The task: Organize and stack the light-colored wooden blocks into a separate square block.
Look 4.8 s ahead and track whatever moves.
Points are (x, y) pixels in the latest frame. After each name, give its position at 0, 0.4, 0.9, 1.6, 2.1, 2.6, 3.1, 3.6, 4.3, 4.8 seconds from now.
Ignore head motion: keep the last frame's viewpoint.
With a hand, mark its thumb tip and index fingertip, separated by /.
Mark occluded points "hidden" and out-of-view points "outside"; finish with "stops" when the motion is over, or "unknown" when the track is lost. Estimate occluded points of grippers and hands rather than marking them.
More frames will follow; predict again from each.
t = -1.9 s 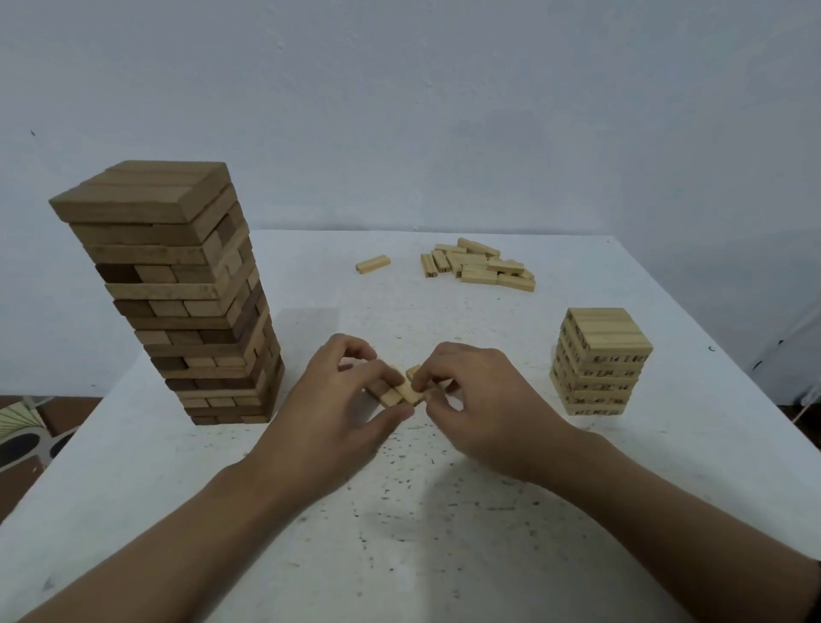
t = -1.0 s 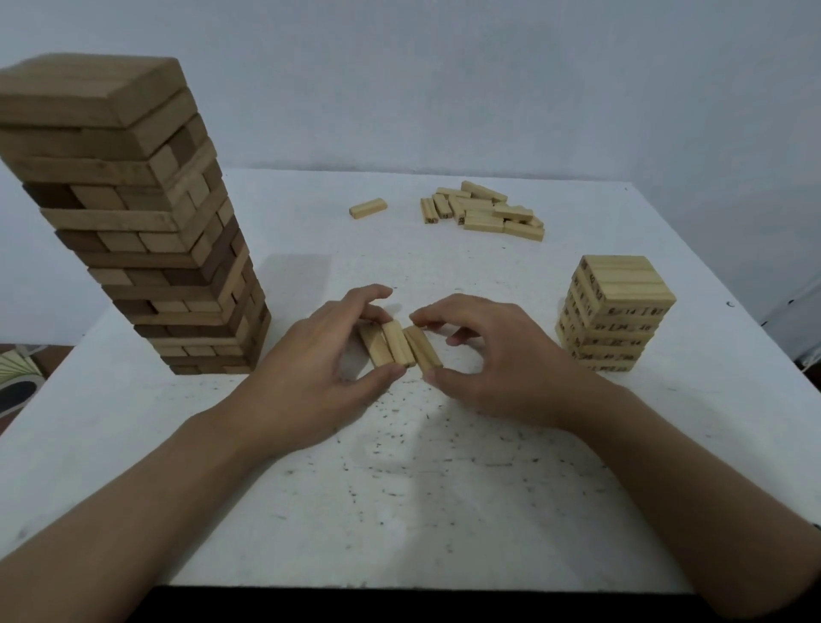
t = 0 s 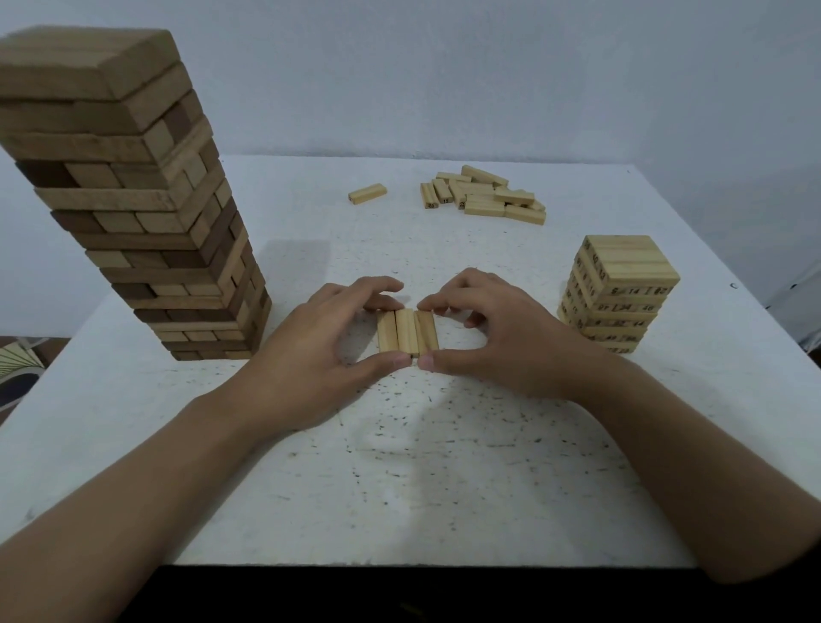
row of three light wooden blocks: (408, 331) (409, 336) (409, 339) (410, 341) (409, 340) (410, 343) (413, 311) (533, 222) (634, 239) (627, 249)
left hand: (410, 357)/(405, 286) (412, 369)/(400, 289) (414, 374)/(405, 317) (417, 375)/(408, 310) (420, 373)/(404, 309) (421, 381)/(409, 320) (416, 347)/(412, 277) (556, 256)/(535, 186) (707, 259)/(638, 215) (694, 272)/(633, 218)
right hand: (416, 359)/(412, 304) (418, 366)/(413, 304) (416, 368)/(411, 317) (414, 368)/(409, 311) (414, 369)/(408, 308) (413, 371)/(408, 319) (418, 345)/(414, 285) (549, 267)/(534, 194) (667, 260)/(627, 222) (663, 270)/(622, 227)

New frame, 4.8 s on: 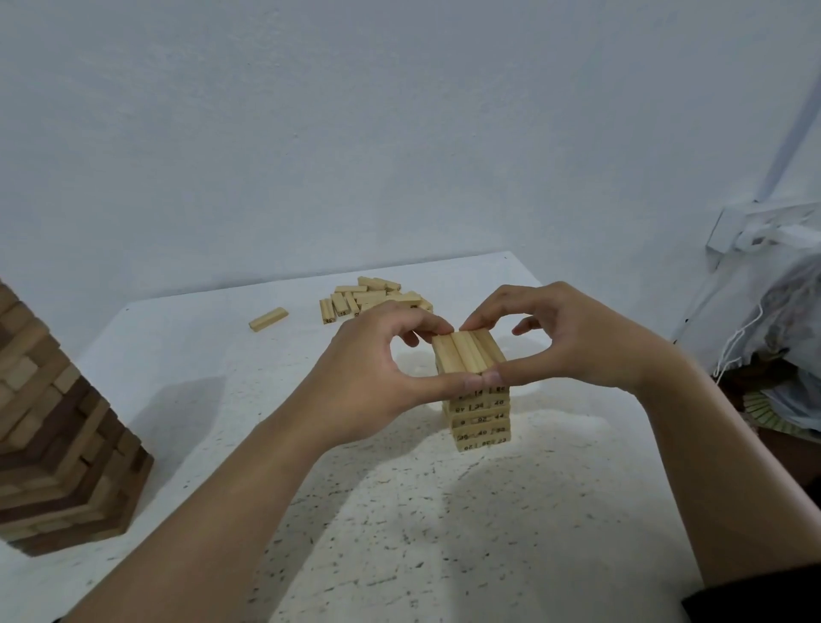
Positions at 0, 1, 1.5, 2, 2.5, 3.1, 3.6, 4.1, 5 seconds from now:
row of three light wooden blocks: hidden hidden hidden hidden (394, 311) (377, 341) (336, 383) (322, 386) (281, 419)
left hand: (491, 382)/(464, 327) (463, 383)/(454, 339) (459, 384)/(444, 326) (359, 311)/(375, 307) (375, 325)/(385, 319) (357, 344)/(368, 352) (329, 385)/(336, 385) (304, 377)/(318, 362) (271, 442)/(282, 438)
right hand: (485, 375)/(460, 334) (491, 373)/(467, 336) (497, 355)/(471, 325) (482, 294)/(467, 302) (432, 316)/(419, 320) (434, 320)/(406, 337) (398, 292)/(386, 303) (340, 339)/(351, 349) (340, 423)/(317, 420)

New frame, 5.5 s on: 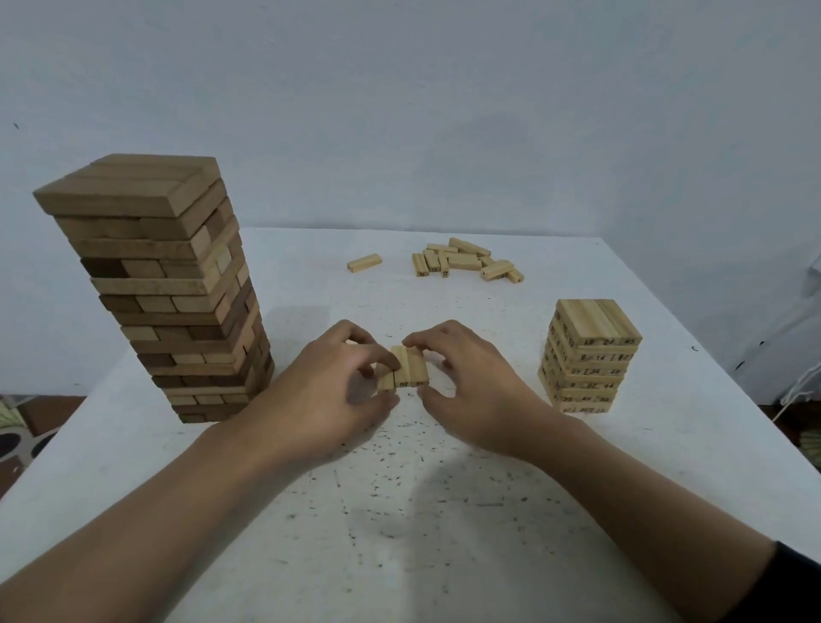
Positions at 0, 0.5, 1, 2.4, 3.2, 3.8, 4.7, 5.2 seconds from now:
row of three light wooden blocks: (403, 367) (403, 368) (402, 372) (403, 365) (404, 365) (397, 372) (401, 349) (449, 266)
left hand: (404, 388)/(405, 366) (410, 385)/(397, 335) (402, 388)/(400, 346) (394, 373)/(400, 335) (394, 378)/(403, 347) (393, 386)/(392, 336) (396, 368)/(397, 337) (435, 281)/(437, 261)
right hand: (417, 381)/(401, 341) (416, 380)/(410, 327) (422, 377)/(417, 323) (420, 381)/(420, 339) (412, 378)/(420, 332) (410, 385)/(407, 347) (416, 363)/(414, 355) (475, 278)/(462, 257)

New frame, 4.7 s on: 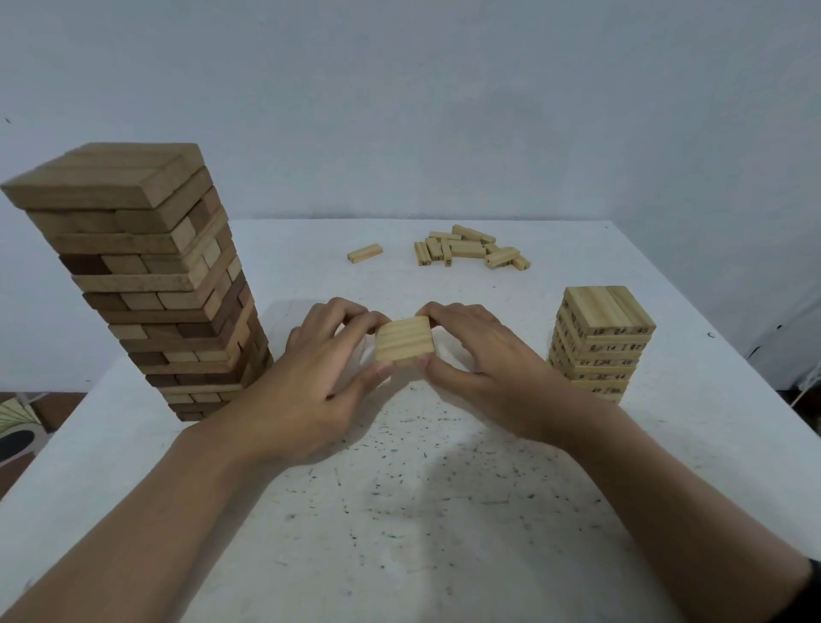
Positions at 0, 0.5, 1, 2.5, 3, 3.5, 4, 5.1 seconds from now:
row of three light wooden blocks: (403, 339) (450, 250) (611, 271) (613, 297) stops
row of three light wooden blocks: hidden hidden hidden hidden hidden (491, 253) (490, 256) (435, 315)
left hand: (396, 359)/(399, 326) (434, 266)/(437, 245) (626, 291)/(600, 252) (631, 302)/(593, 253) (476, 249)/(485, 239) (481, 263)/(478, 263) (488, 265)/(474, 279) (449, 287)/(447, 291)
right hand: (418, 353)/(417, 345) (477, 262)/(463, 239) (642, 293)/(605, 259) (661, 296)/(637, 251) (577, 261)/(564, 259) (530, 264)/(505, 251) (547, 268)/(503, 256) (517, 254)/(500, 271)

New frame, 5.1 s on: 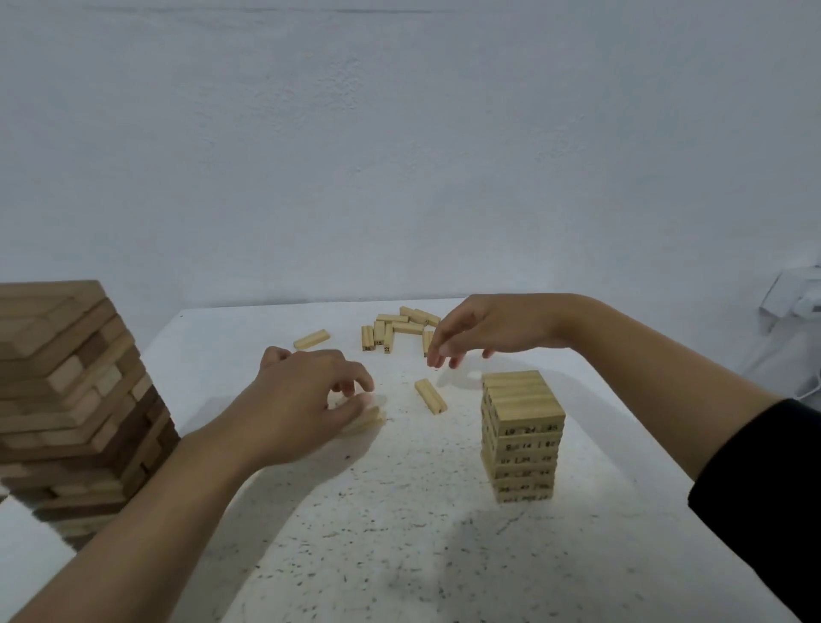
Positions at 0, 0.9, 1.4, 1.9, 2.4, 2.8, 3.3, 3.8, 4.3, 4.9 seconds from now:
row of three light wooden blocks: (363, 414) (347, 422) (339, 458) (345, 469) (342, 455) (346, 456) (351, 458) (353, 466) (346, 471) (346, 478)
left hand: (375, 385)/(377, 387) (346, 443)/(346, 466) (337, 458)/(338, 444) (361, 483)/(352, 426) (357, 478)/(340, 438) (328, 481)/(345, 430) (358, 488)/(351, 453) (348, 498)/(342, 464) (351, 509)/(357, 443) (352, 516)/(358, 441)
right hand: (443, 347)/(429, 363) (419, 412)/(409, 426) (380, 448)/(347, 471) (399, 463)/(356, 453) (365, 464)/(369, 415) (371, 459)/(368, 415) (386, 452)/(374, 418) (389, 454)/(368, 425) (362, 477)/(359, 428) (362, 478)/(361, 423)

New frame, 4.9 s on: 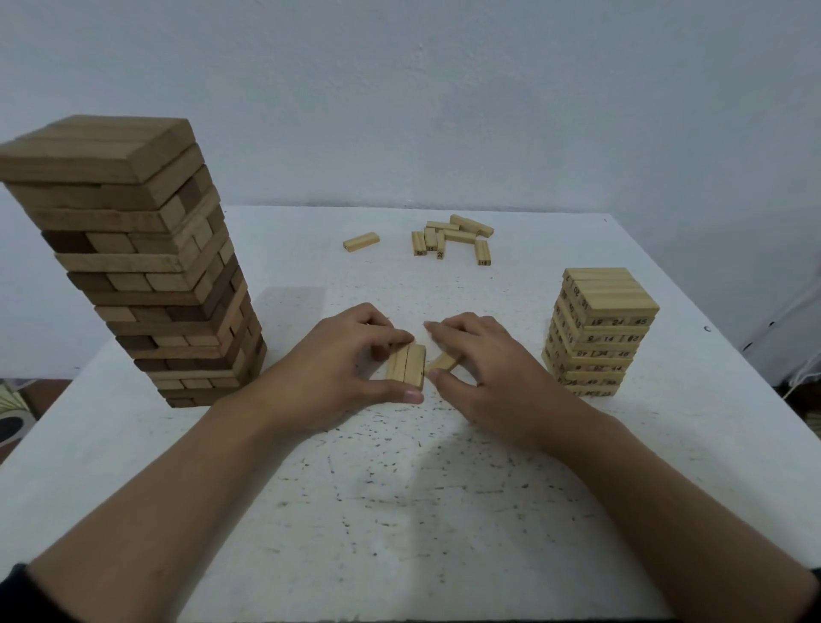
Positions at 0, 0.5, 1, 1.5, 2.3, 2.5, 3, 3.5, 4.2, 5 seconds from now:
row of three light wooden blocks: (413, 365) (413, 367) (413, 367) (414, 369) (488, 237) (558, 228) (623, 266) (618, 276) stops
left hand: (424, 395)/(422, 334) (423, 387)/(421, 341) (420, 389)/(420, 342) (420, 396)/(419, 346) (501, 273)/(490, 202) (585, 259)/(558, 208) (679, 286)/(611, 254) (660, 298)/(611, 259) (619, 305)/(593, 265) (624, 302)/(594, 254)
right hand: (429, 365)/(425, 318) (431, 383)/(419, 318) (413, 389)/(414, 341) (413, 391)/(408, 349) (494, 276)/(480, 209) (563, 261)/(547, 210) (631, 289)/(604, 252) (635, 298)/(600, 261) (650, 297)/(609, 264) (659, 290)/(614, 259)

